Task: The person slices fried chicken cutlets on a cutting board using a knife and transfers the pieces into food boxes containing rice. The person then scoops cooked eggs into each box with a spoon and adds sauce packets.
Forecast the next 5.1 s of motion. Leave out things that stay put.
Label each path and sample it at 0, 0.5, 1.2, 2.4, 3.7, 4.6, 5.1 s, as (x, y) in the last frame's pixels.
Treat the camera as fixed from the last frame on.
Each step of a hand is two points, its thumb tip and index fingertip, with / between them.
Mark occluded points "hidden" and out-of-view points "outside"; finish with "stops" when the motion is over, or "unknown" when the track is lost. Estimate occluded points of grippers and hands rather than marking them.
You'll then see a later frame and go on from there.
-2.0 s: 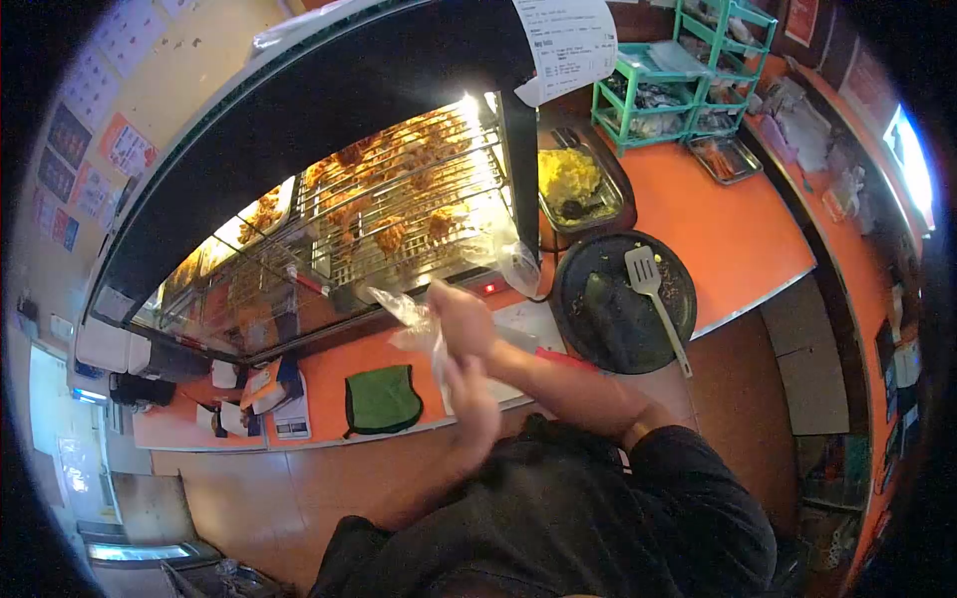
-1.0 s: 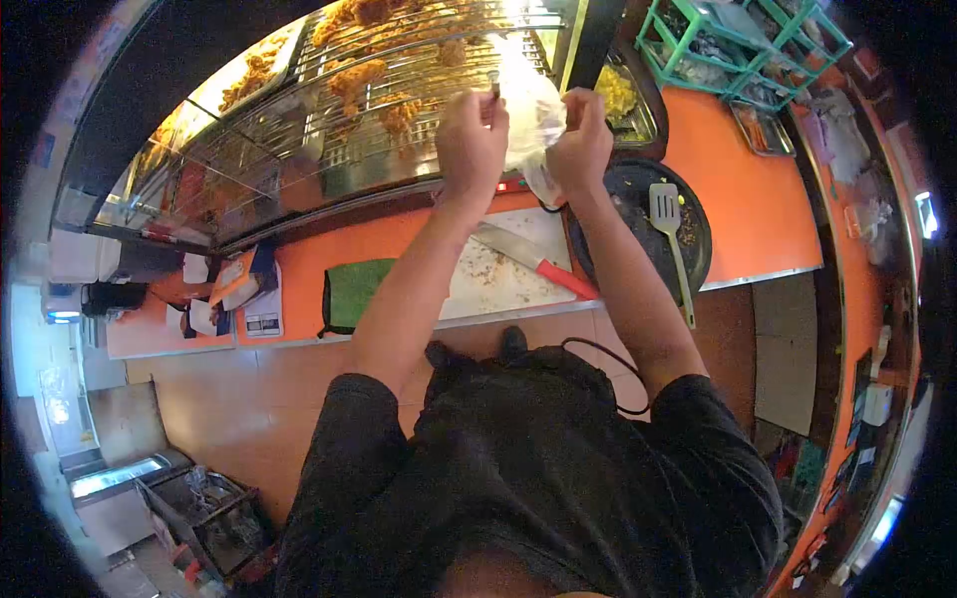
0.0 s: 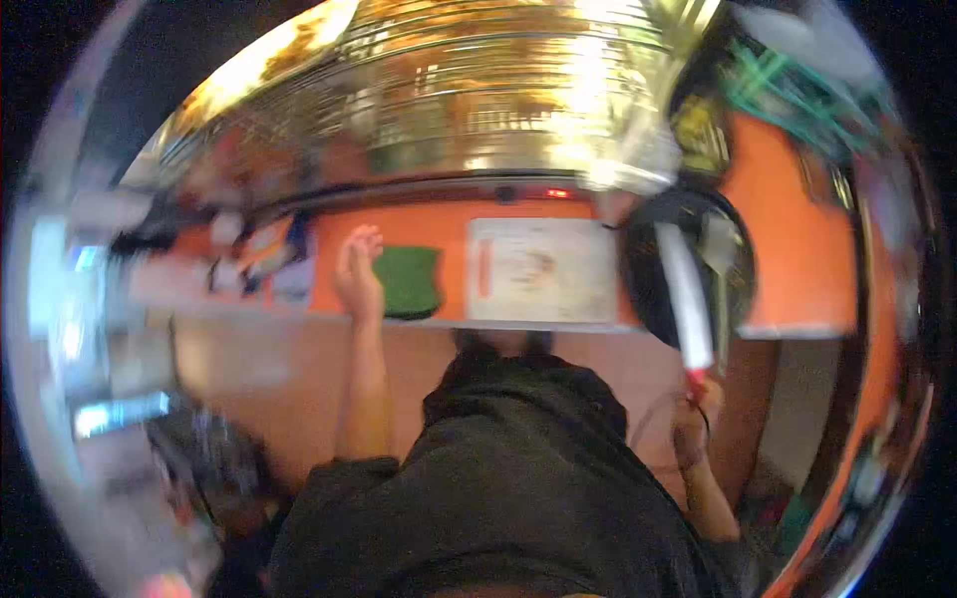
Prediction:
knife with a red handle: (688, 311) (691, 257) (706, 279) stops
orange and white box of rice and chicken: (272, 247) (272, 247) (276, 250) (763, 223) hidden hidden (774, 194)
orange and white box of rice and chicken: (227, 275) (227, 275) (227, 275) hidden (243, 263) (303, 329) (790, 300)
left hand: (356, 242)/(363, 229) (280, 322)/(282, 320) (257, 269)/(264, 266) (760, 275)/(764, 241) (236, 279)/(232, 280) (316, 360)/(307, 344) (764, 317)/(761, 291)
right hand: (691, 396)/(696, 380) (700, 305)/(709, 299) (301, 236)/(311, 227) (795, 238)/(784, 235) (275, 243)/(278, 242) (363, 285)/(369, 263) (819, 289)/(813, 281)

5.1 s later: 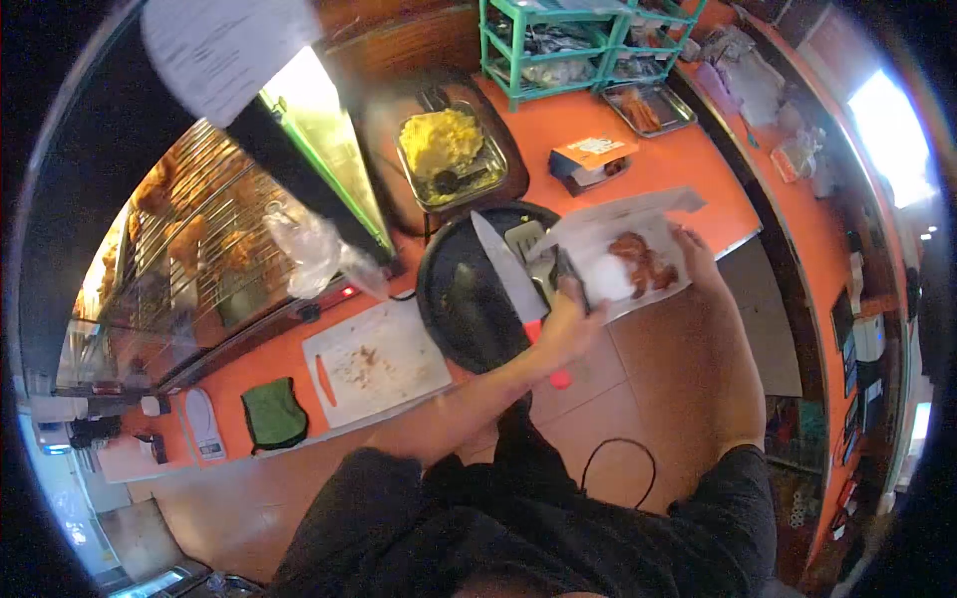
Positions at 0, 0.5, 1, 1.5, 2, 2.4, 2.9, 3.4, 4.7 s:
orange and white box of rice and chicken: (625, 265) (623, 191) hidden hidden hidden hidden hidden hidden hidden
orange and white box of rice and chicken: (153, 444) (153, 444) (153, 444) (153, 444) (153, 444) (161, 435) (164, 437) (164, 437) (176, 448)
left hand: (601, 301)/(585, 276) (626, 240)/(623, 239) (259, 508)/(264, 500) (191, 513)/(194, 508) (147, 453)/(147, 452) (157, 448)/(162, 445) (136, 432)/(142, 427) (141, 422)/(148, 418) (159, 450)/(162, 441)
right hand: (668, 228)/(660, 223) (671, 186)/(666, 187) (312, 359)/(320, 342) (180, 392)/(184, 395) (168, 388)/(175, 381) (174, 395)/(181, 386) (164, 390)/(173, 388) (161, 405)/(167, 403) (158, 400)/(162, 395)

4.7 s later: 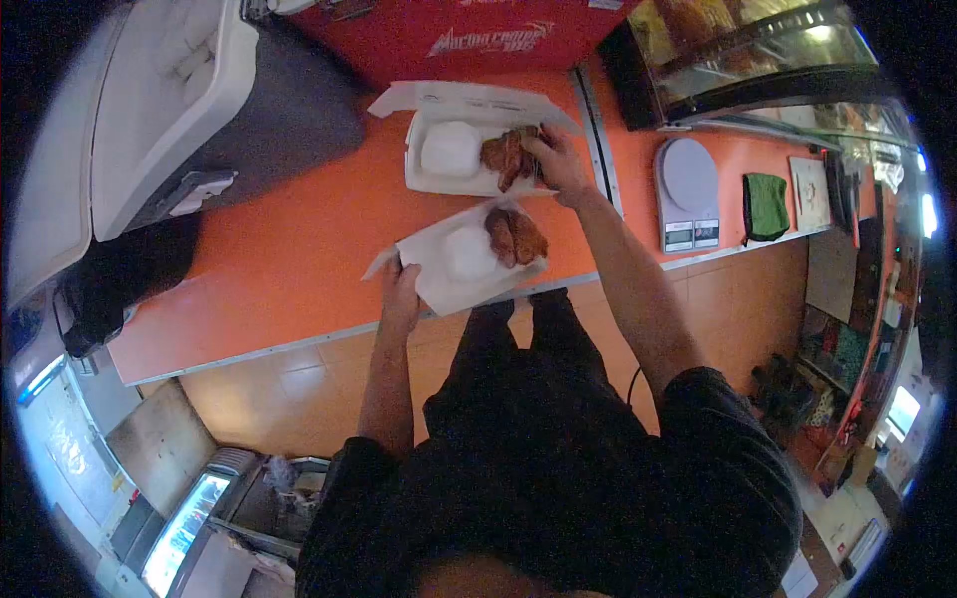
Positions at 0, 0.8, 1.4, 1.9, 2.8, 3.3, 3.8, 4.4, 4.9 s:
orange and white box of rice and chicken: (476, 152) (631, 228) (830, 296) (884, 284) (880, 198) (878, 176) stops
orange and white box of rice and chicken: (471, 254) (456, 325) (738, 308) (824, 269) (878, 231) (869, 207) stops
left hand: (416, 266)/(415, 245) (364, 313)/(372, 276) (713, 263)/(702, 227) (814, 229)/(809, 223) (870, 221)/(864, 216) (859, 205)/(854, 193) (864, 215)/(863, 208) (886, 203)/(884, 201) (865, 255)/(865, 251)
right hand: (524, 138)/(519, 132) (654, 231)/(650, 215) (807, 293)/(807, 286) (871, 286)/(869, 283) (872, 190)/(868, 186) (869, 174)/(866, 165) (869, 178)/(867, 173) stops

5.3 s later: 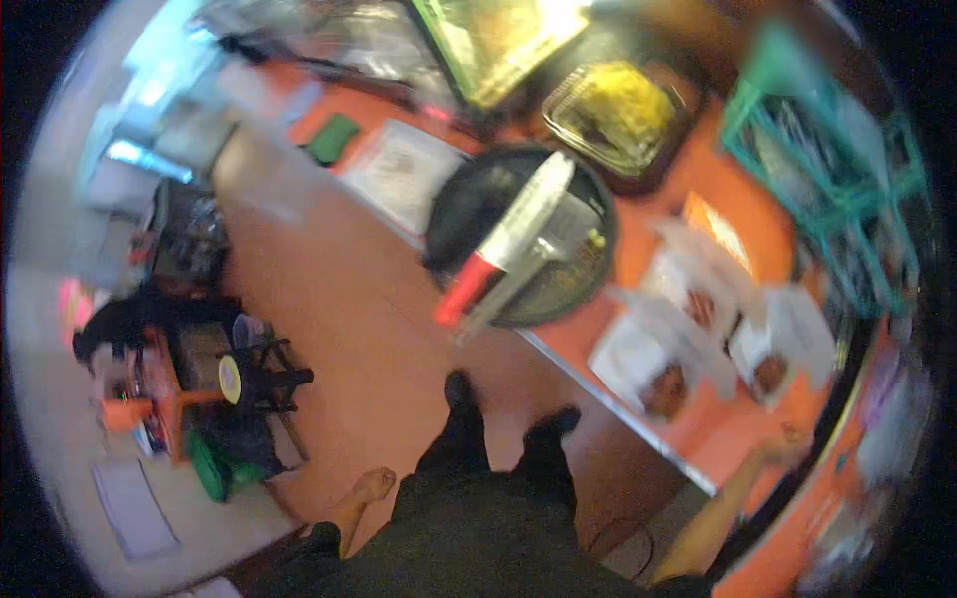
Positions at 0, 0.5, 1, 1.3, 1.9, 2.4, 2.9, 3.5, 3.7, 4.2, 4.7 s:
orange and white box of rice and chicken: (721, 235) (721, 235) (721, 235) (721, 235) (721, 235) (721, 235) (713, 250) (714, 257) (722, 243) hidden hidden
left hand: (393, 474)/(389, 472) (325, 387)/(330, 389) (316, 349)/(321, 349) (330, 332)/(336, 330) (312, 313)/(322, 309) (326, 236)/(338, 222) (691, 213)/(723, 190) (725, 178)/(705, 174) (714, 139)/(704, 128) (494, 140)/(494, 137) (352, 196)/(357, 192)
right hand: (808, 421)/(799, 421) (299, 52)/outside outside outside outside (644, 15)/(660, 21) (805, 308)/(806, 305) (785, 210)/(791, 198) (731, 181)/(734, 194) (658, 150)/(642, 163) unknown

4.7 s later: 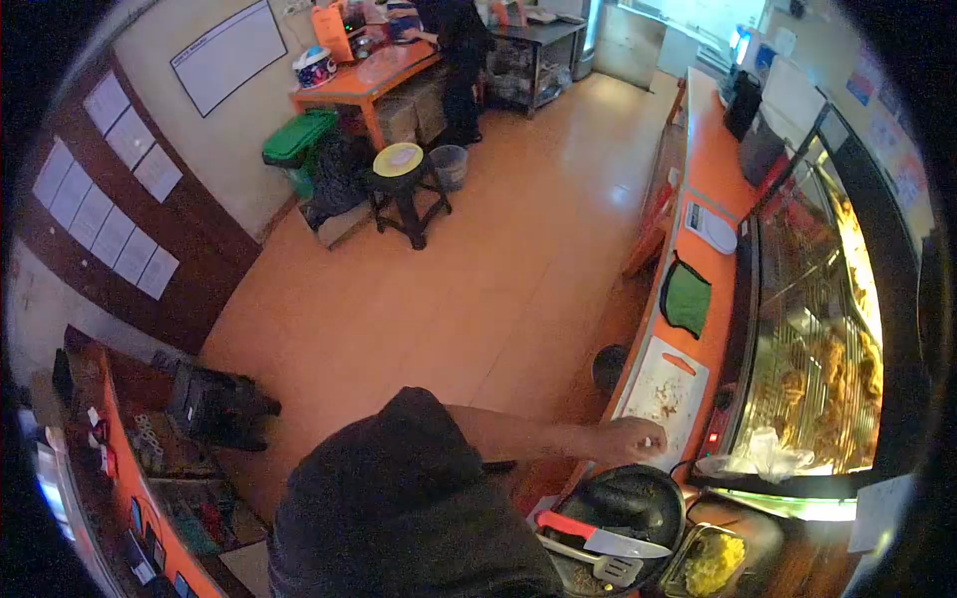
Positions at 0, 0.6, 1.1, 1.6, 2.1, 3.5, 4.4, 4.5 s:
dark mesh food cover: (722, 556) (722, 556) (747, 570) (768, 582) outside (743, 594) stops
small black scoop: hidden hidden hidden hidden (693, 556) (696, 556) (706, 592) outside
left hand: (656, 455)/(658, 451) (676, 512)/(676, 508) (694, 576)/(707, 563) (740, 594)/(770, 584) outside/(808, 596) (594, 419)/(609, 404) outside outside

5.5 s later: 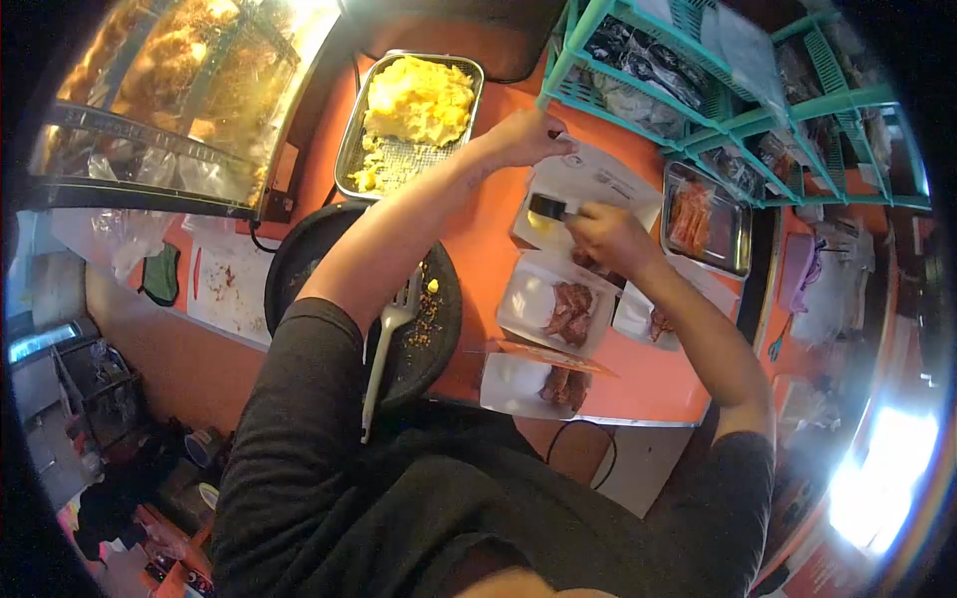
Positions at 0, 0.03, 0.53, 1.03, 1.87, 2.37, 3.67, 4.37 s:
small black scoop: (552, 208) (544, 205) (480, 89) (424, 125) (412, 184) (406, 138) (534, 281) (523, 293)
left hand: (574, 150)/(559, 145) (573, 150)/(559, 145) (548, 181)/(550, 171) (546, 187)/(549, 183) (551, 185)/(553, 174) (539, 154)/(544, 154) (486, 334)/(494, 318) (409, 321)/(414, 309)
right hand: (579, 237)/(571, 211) (579, 239)/(567, 212) (518, 121)/(513, 105) (439, 145)/(441, 146) (418, 182)/(423, 183) (445, 116)/(441, 127) (562, 316)/(551, 297) (558, 320)/(544, 302)

